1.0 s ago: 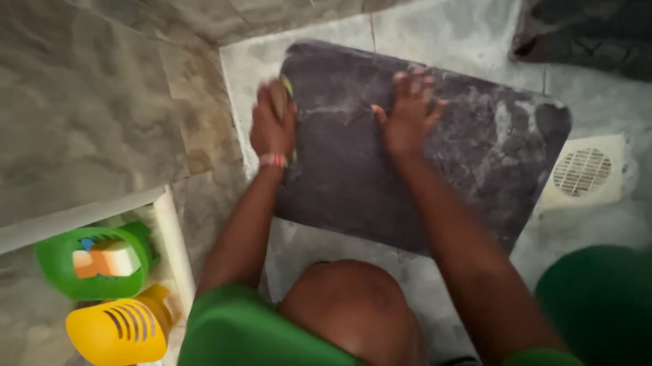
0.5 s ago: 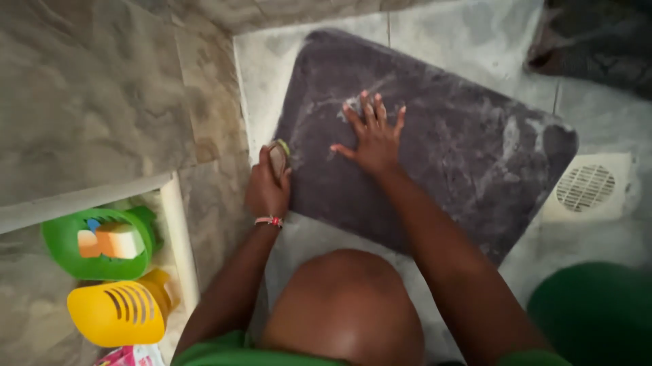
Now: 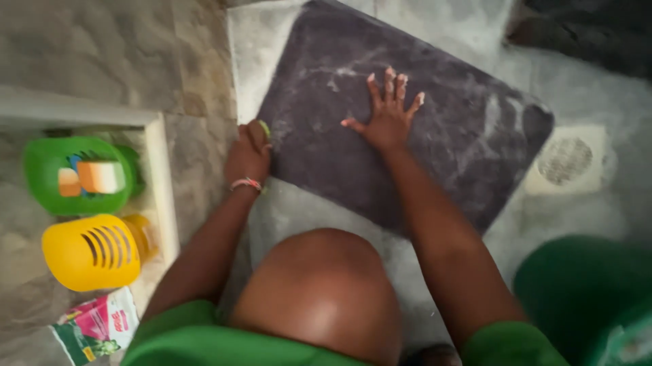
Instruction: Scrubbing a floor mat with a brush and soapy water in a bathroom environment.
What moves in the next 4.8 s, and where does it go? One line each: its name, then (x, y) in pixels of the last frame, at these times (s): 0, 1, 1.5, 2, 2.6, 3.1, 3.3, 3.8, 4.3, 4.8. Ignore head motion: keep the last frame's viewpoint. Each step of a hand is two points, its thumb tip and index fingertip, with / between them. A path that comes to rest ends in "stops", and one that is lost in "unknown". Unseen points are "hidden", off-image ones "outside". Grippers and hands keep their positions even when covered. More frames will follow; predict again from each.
dark gray floor mat: (403, 124) (421, 133) (429, 145) (428, 153) (438, 146) (438, 145) (436, 144) (437, 145) (435, 147) (434, 150)
scrub brush with green bristles: (261, 138) (289, 160) (306, 132) (344, 157) (342, 112) (342, 87) (373, 177) (377, 193) (380, 174) (392, 170)
left hand: (269, 145)/(247, 122) (299, 148)/(276, 132) (312, 137)/(286, 110) (338, 177)/(352, 149) (343, 125)/(335, 87) (343, 113)/(340, 79) (369, 188)/(387, 168) (370, 199)/(394, 189) (373, 181)/(396, 159) (389, 179)/(408, 156)
right hand: (342, 125)/(371, 76) (547, 158)/(551, 163) (313, 229)/(309, 204) (320, 214)/(319, 212) (323, 205)/(316, 201) (322, 213)/(319, 209) (320, 215)/(317, 212) (322, 215)/(322, 208) (321, 218)/(319, 213) (346, 222)/(338, 217)

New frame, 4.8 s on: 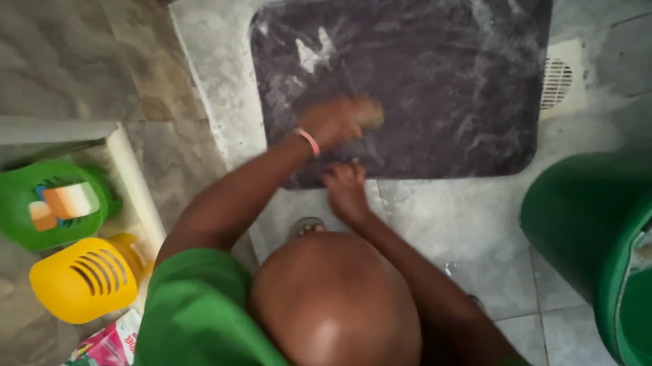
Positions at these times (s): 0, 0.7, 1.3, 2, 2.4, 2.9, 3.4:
dark gray floor mat: (399, 85) (393, 85) (386, 84) (387, 84) (384, 89) (388, 73) (390, 77)
scrub brush with green bristles: (361, 115) (392, 135) (392, 127) (367, 14) (410, 114) (393, 137) (364, 118)
left hand: (360, 125)/(373, 96) (379, 131)/(397, 107) (387, 135)/(395, 106) (384, 45)/(392, 24) (406, 116)/(416, 104) (386, 135)/(407, 118) (366, 118)/(376, 104)
right hand: (332, 182)/(322, 179) (362, 184)/(355, 180) (409, 177)/(406, 168) (410, 178)/(406, 173) (412, 174)/(408, 172) (411, 166)/(408, 165) (415, 166)/(412, 164)

